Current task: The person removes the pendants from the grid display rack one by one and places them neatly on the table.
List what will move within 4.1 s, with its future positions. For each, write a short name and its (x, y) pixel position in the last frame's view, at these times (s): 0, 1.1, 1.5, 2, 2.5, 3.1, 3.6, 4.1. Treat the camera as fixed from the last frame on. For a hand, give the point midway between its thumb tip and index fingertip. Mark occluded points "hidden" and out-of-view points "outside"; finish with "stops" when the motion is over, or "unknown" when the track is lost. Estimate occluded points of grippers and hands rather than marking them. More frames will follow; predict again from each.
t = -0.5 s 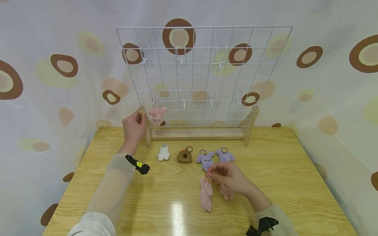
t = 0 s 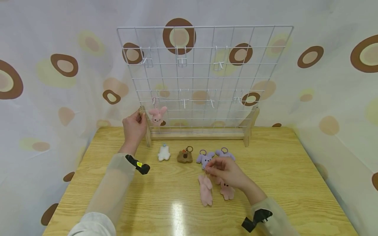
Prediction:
right hand: (211, 167) (210, 161) (202, 150) (188, 136) (178, 122) (163, 110) (160, 105) (160, 102)

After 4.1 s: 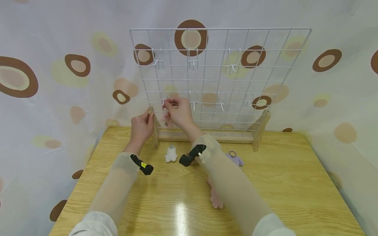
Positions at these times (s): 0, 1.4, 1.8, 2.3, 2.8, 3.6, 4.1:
pink plush bunny keychain: (167, 119) (173, 134) (179, 138) (186, 150) (193, 157) (197, 169) (200, 178)
right hand: (169, 103) (175, 115) (182, 122) (189, 134) (197, 141) (202, 156) (205, 166)

